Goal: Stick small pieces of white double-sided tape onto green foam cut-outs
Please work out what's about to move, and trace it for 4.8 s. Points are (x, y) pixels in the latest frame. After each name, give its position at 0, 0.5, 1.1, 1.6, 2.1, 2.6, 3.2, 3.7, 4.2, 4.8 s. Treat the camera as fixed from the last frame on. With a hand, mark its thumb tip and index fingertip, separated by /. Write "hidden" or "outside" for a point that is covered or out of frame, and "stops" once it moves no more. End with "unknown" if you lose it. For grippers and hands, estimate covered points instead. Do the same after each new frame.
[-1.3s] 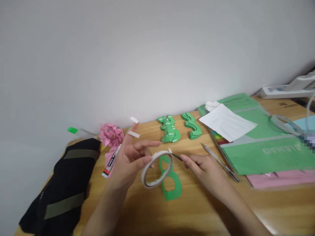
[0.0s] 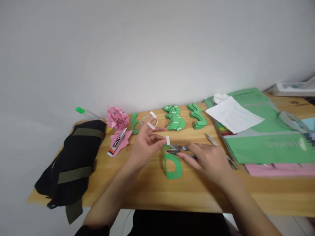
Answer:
small dark-handled scissors: (181, 151) (177, 156) (178, 162) (179, 161) (180, 160) (180, 160) (179, 167) (181, 181) (179, 186) (195, 195)
small white tape piece: (153, 115) (147, 116) (149, 124) (152, 124) (153, 124) (153, 123) (143, 123) (168, 135) (173, 144) (156, 139)
small white tape piece: (151, 126) (146, 129) (148, 135) (152, 135) (153, 135) (153, 134) (143, 134) (161, 146) (157, 148) (152, 151)
narrow white tape strip: (168, 140) (163, 147) (169, 145) (173, 146) (173, 147) (173, 150) (166, 139) (173, 160) (172, 170) (170, 166)
narrow white tape strip: hidden hidden hidden hidden hidden hidden (174, 159) (171, 175) (170, 180) (167, 178)
left hand: (168, 141)/(156, 116) (164, 146)/(150, 116) (168, 146)/(152, 123) (172, 146)/(156, 125) (174, 147)/(157, 125) (174, 150)/(158, 124) (161, 146)/(148, 122) (168, 172)/(170, 139) (167, 178)/(175, 148) (165, 179)/(161, 140)
right hand: (179, 154)/(187, 154) (173, 160)/(186, 163) (181, 154)/(174, 169) (182, 157)/(177, 171) (181, 155)/(181, 172) (181, 157)/(184, 176) (180, 170)/(186, 184) (177, 184)/(185, 191) (175, 189)/(181, 193) (186, 203)/(197, 208)

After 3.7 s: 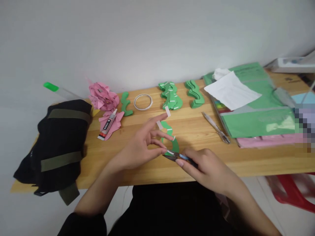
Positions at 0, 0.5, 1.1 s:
small dark-handled scissors: (179, 157) (177, 162) (193, 169)
small white tape piece: (168, 111) (173, 122) (154, 118)
small white tape piece: (159, 125) (155, 127) (149, 130)
narrow white tape strip: (174, 138) (172, 148) (169, 145)
left hand: (167, 150)/(170, 116) (165, 156)/(175, 126) (165, 158)/(158, 118)
right hand: (176, 160)/(182, 166) (173, 165)/(178, 168) (185, 176)/(195, 179)

